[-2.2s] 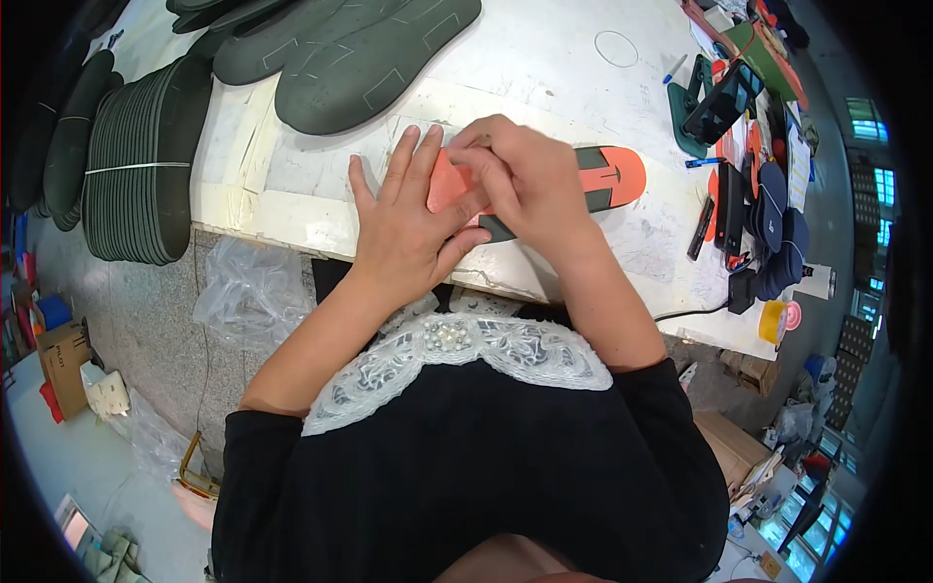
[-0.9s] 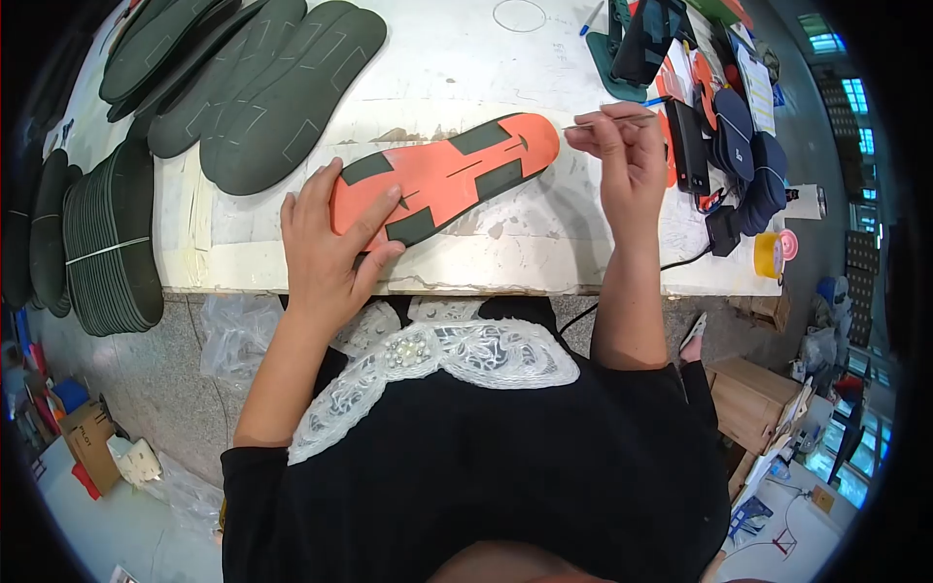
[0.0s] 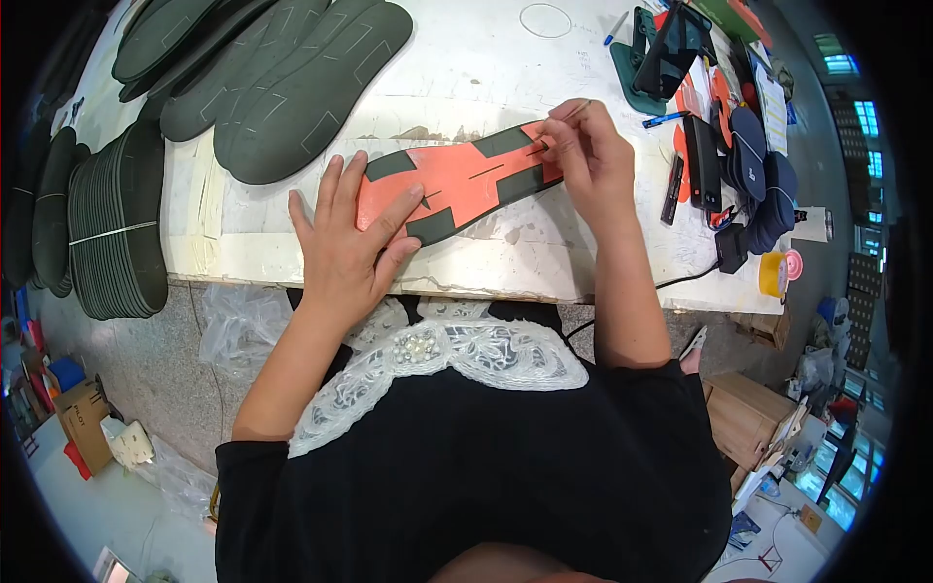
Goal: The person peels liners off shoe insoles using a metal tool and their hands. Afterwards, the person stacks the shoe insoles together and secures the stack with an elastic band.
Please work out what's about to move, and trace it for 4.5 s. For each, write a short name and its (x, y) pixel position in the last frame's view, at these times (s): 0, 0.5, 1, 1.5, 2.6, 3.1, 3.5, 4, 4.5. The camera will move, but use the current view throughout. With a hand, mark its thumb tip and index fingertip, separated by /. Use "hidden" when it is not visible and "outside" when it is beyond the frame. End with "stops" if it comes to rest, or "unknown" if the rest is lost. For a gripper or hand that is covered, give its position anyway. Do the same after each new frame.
orange insole template: (464, 179) (465, 181) (455, 184) (448, 170) (464, 180) (464, 182) (466, 181) (468, 181) (416, 188)
thin metal tool: (560, 125) (571, 155) (443, 143) (440, 190) (620, 133) (513, 136) (555, 145) (543, 158) (402, 150)
dark green insole: (466, 185) (468, 187) (446, 222) (447, 224) (293, 86) stops
dark green insole: hidden hidden hidden hidden (466, 185) (466, 187) (468, 187) (471, 186) (440, 224)
right hand: (536, 138)/(527, 132) (554, 166)/(545, 161) (443, 152)/(432, 151) (426, 204)/(418, 199) (604, 135)/(604, 128) (510, 148)/(504, 145) (533, 161)/(527, 156) (536, 161)/(534, 156) (403, 161)/(392, 159)

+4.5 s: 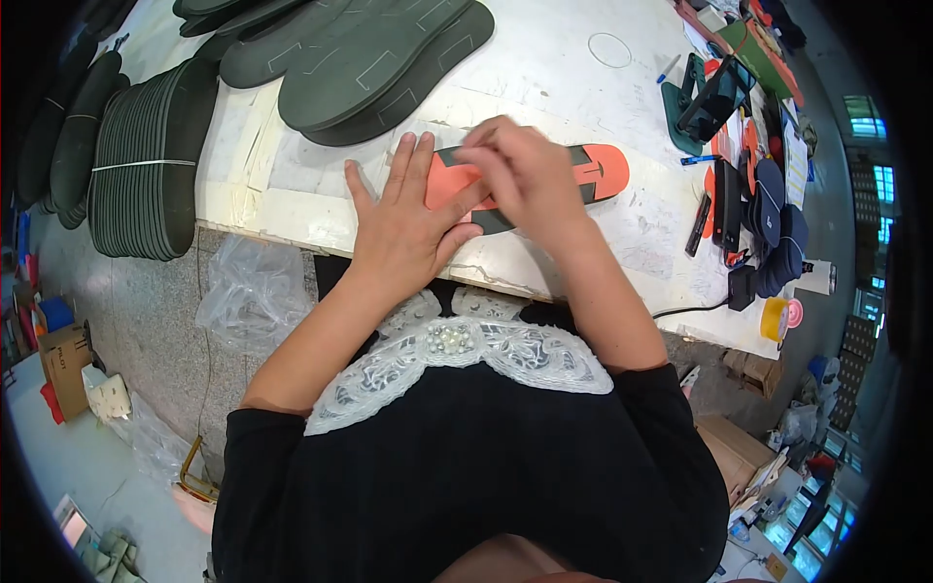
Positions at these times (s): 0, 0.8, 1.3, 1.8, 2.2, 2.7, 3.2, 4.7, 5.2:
orange insole template: (478, 179) (528, 185) (401, 65) (540, 223) (532, 224) (537, 225) (540, 223) (480, 102) (525, 143)
thin metal tool: (481, 140) (577, 210) (704, 239) (683, 234) (623, 216) (642, 231) (629, 236) (666, 226) (668, 193)
dark green insole: (493, 219) (501, 216) (365, 29) (340, 46) stops
dark green insole: hidden hidden (544, 239) (562, 238) (553, 238) (553, 239) (553, 236) (482, 122) (396, 24)
left hand: (472, 228)/(478, 178) (484, 244)/(488, 181) (404, 147)/(391, 87) (496, 274)/(518, 231) (495, 273)/(516, 230) (495, 267)/(509, 223) (496, 266)/(510, 222) (440, 183)/(418, 112) (388, 65)/(321, 38)
right hand: (480, 150)/(470, 146) (564, 224)/(561, 220) (699, 231)/(699, 227) (661, 224)/(660, 215) (596, 217)/(588, 212) (611, 230)/(607, 227) (613, 229)/(613, 225) (642, 227)/(641, 215) (666, 208)/(668, 195)

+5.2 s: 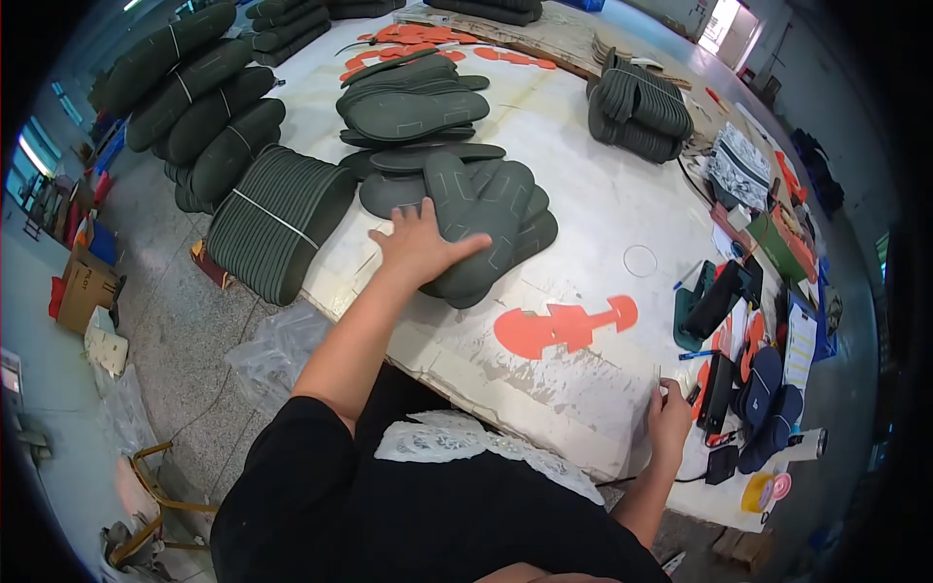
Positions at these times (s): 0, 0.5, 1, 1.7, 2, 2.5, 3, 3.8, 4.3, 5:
stack of dark green insoles: hidden (499, 260) (477, 254) (473, 254) (465, 231) (466, 238) (445, 182) (440, 179) (452, 212) (462, 214)
left hand: (482, 251)/(443, 208) (459, 236)/(418, 214) (440, 201)/(445, 178) (425, 201)/(396, 166) (458, 208)/(452, 194) (405, 162)/(414, 149) (424, 119)/(415, 95) (418, 110)/(400, 93) (442, 125)/(434, 109) (408, 167)/(415, 147)
right hand: (657, 394)/(663, 384) (578, 332)/(587, 283) (515, 278)/(480, 213) (507, 278)/(472, 227) (505, 261)/(476, 190) (507, 279)/(472, 207) (477, 222)/(450, 153) (476, 221)/(452, 156) (480, 248)/(455, 182) (501, 262)/(460, 178)

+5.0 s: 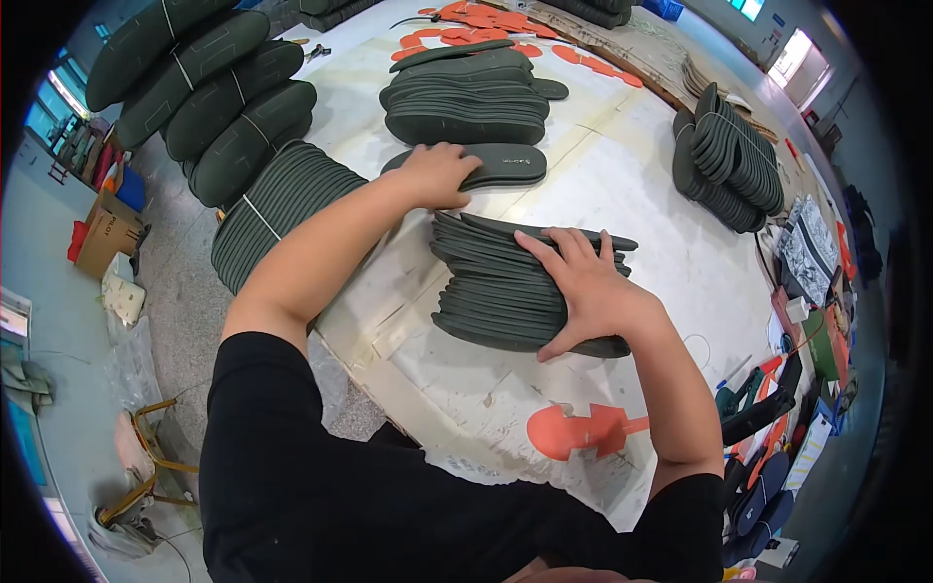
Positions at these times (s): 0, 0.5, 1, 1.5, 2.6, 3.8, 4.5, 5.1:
stack of dark green insoles: (518, 286) (525, 284) (526, 301) (519, 402) (510, 428) (517, 439) (521, 431) (515, 428)
stack of dark green insoles: (466, 105) (483, 111) (572, 195) (613, 325) (606, 367) (629, 400) (630, 378) (621, 360)
left hand: (459, 193)/(472, 167) (461, 138)/(449, 75) (527, 219)/(529, 150) (533, 320)/(576, 233) (486, 219)/(499, 231) (434, 205)/(473, 220) (439, 215)/(474, 224) (458, 236)/(482, 221)
right hand: (550, 353)/(524, 238) (547, 350)/(524, 239) (552, 366)/(534, 266) (527, 463)/(536, 393) (652, 317)/(652, 292) (577, 496)/(606, 472) (583, 450)/(615, 425) (588, 411)/(619, 388)

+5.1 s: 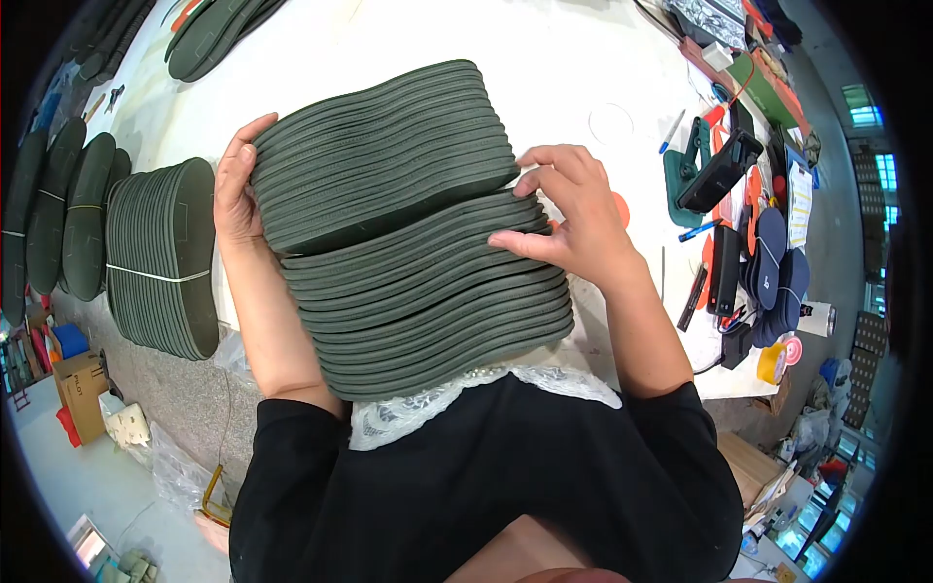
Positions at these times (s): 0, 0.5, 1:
stack of dark green insoles: (382, 149) (372, 136) (364, 122)
left hand: (250, 150)/(275, 119) (256, 154)/(269, 113) (289, 155)/(273, 103)
right hand: (500, 237)/(520, 194) (472, 203)/(496, 159) (451, 170)/(475, 133)

